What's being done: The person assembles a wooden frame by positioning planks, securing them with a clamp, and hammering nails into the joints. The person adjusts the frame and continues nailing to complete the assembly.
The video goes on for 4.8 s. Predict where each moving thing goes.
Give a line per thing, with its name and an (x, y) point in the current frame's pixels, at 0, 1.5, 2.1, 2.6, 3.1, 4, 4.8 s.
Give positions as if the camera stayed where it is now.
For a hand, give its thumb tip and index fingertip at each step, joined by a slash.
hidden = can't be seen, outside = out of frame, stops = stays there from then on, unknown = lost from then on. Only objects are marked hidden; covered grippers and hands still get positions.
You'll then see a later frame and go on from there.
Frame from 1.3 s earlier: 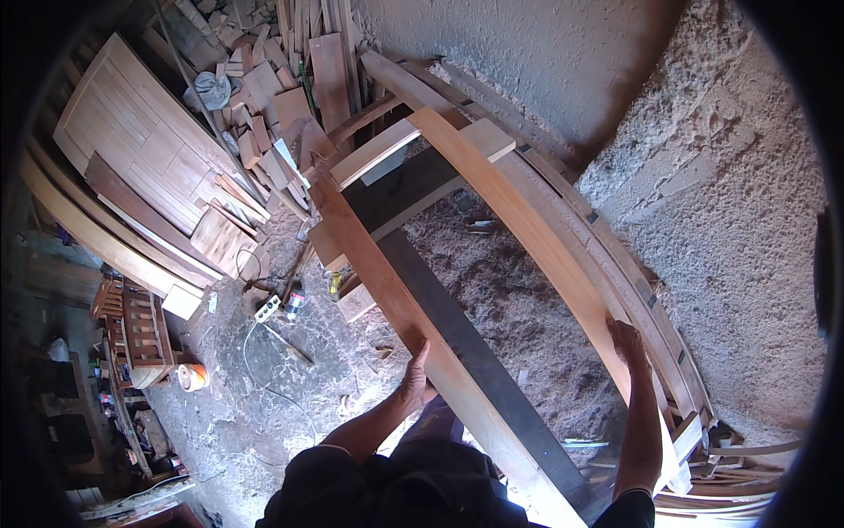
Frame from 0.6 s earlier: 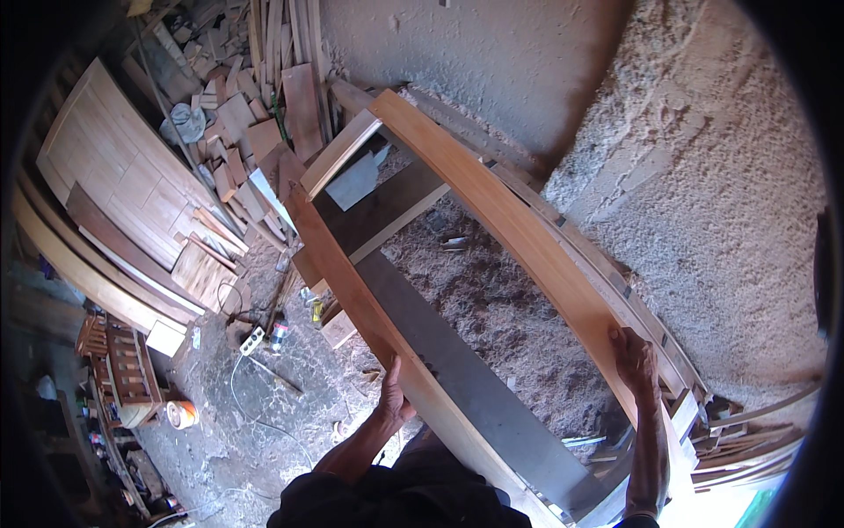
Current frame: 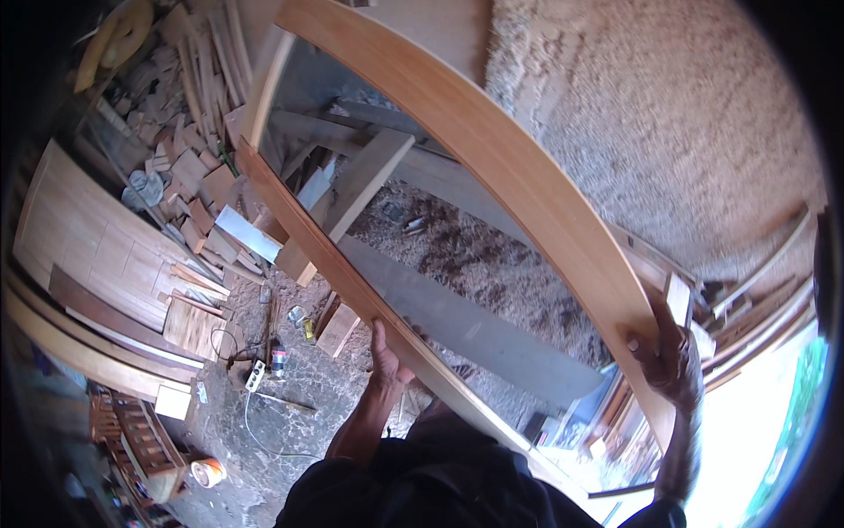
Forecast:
wooden frame with glass pane: (455, 257) (583, 140) (581, 285) (537, 312) (533, 316) (535, 325) (574, 329)
left hand: (371, 323)/(405, 318) outside (631, 188)/(592, 175) (586, 231)/(562, 215) (583, 243)/(580, 217) (582, 251)/(558, 242) (655, 292)/(637, 288)
right hand: (629, 337)/(644, 301) (650, 429)/(672, 396) (506, 415)/(491, 393) (464, 378)/(438, 372) (458, 356)/(436, 350) (480, 363)/(457, 357) (645, 423)/(645, 417)

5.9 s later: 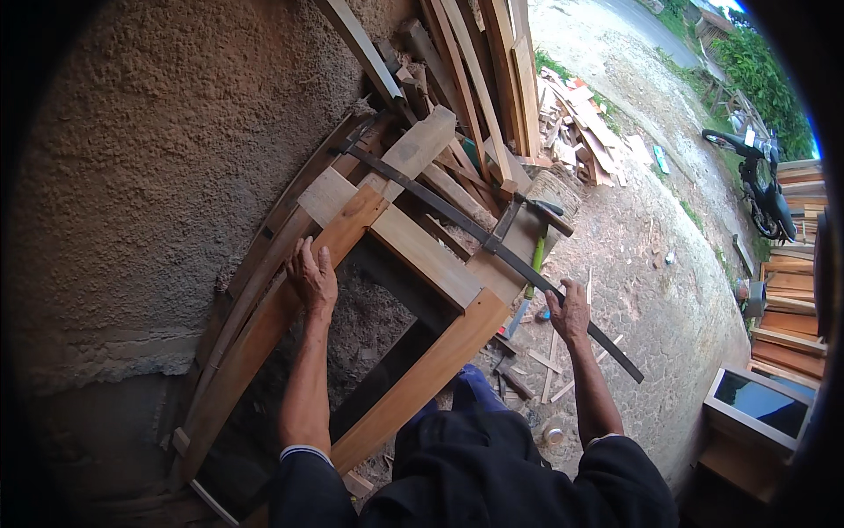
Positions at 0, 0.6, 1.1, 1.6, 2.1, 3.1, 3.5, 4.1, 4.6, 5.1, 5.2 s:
wooden frame with glass pane: (350, 350) (330, 346) (331, 350) (320, 352) stops
long metal bar clamp: (498, 247) (493, 239) (478, 248) (462, 321) (466, 374) (474, 394) (475, 391) (476, 391) (471, 391) (467, 398) (468, 398)
left hand: (324, 248)/(310, 240) (465, 375)/(445, 338) (469, 357)/(446, 322) (453, 337)/(465, 331) (459, 352)/(474, 345) (467, 376)/(482, 373) (471, 376)/(484, 380) (468, 377)/(480, 384) (468, 378)/(490, 387) (463, 381)/(477, 388) (463, 382)/(478, 390)
right hand: (550, 293)/(563, 282) (556, 294)/(569, 309) (549, 314)/(562, 333) (536, 387)/(548, 392) (532, 422)/(546, 423) (519, 437)/(530, 437) (546, 405)/(532, 413) (561, 372)/(552, 366) (505, 423)/(512, 428) (500, 427)/(510, 429) (499, 427)/(511, 430)

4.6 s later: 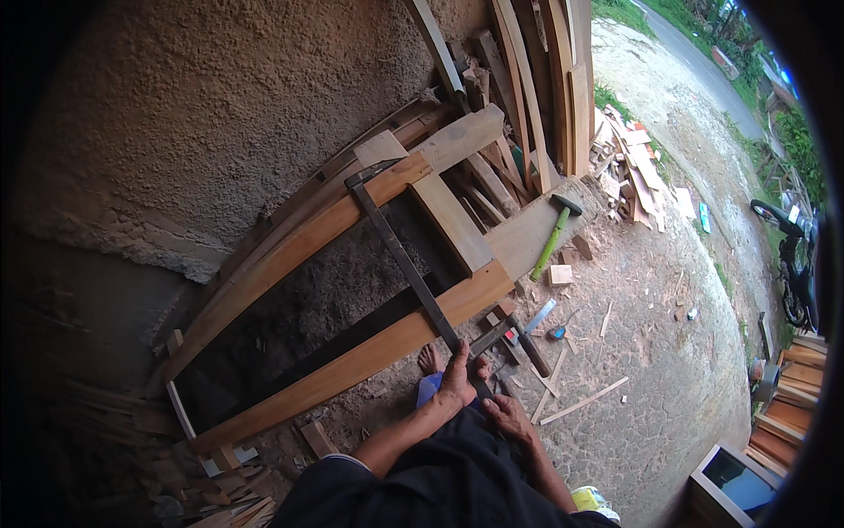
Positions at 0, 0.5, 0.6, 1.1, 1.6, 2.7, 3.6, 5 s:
green-handled hammer: (554, 235) (554, 235) (554, 235) (554, 235) (554, 235) (537, 256) (546, 251) (544, 251)
right hand: (484, 401)/(490, 412) (477, 404)/(488, 413) (477, 404)/(488, 415) (480, 400)/(492, 410) (553, 256)/(567, 250) (545, 276)/(544, 257) (541, 277)/(539, 258) (488, 410)/(497, 401)

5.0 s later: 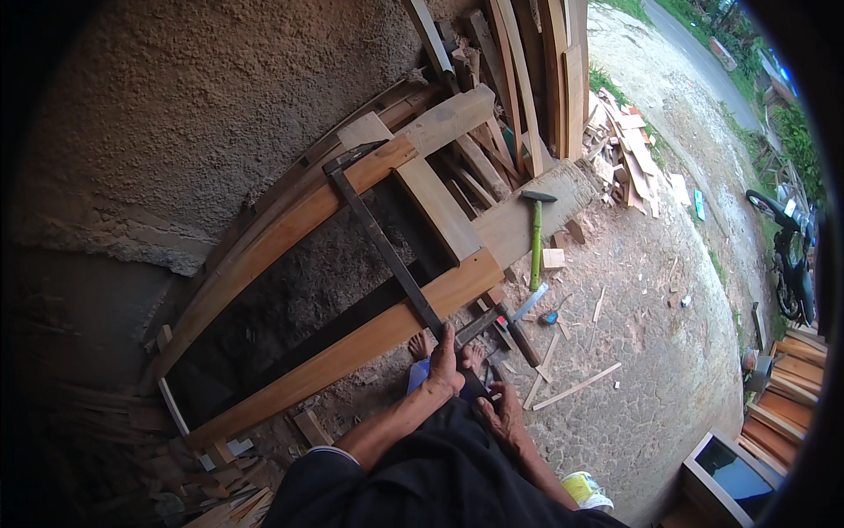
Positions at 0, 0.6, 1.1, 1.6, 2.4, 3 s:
left hand: (442, 322)/(460, 351) (441, 318)/(445, 332) (440, 318)/(448, 329) (442, 317)/(450, 326) (440, 323)/(454, 331) (365, 154)/(347, 145)
right hand: (479, 402)/(488, 392) (476, 408)/(487, 407) (514, 374)/(535, 361) (526, 360)/(524, 359) (517, 356)/(521, 342) (510, 347)/(521, 336)

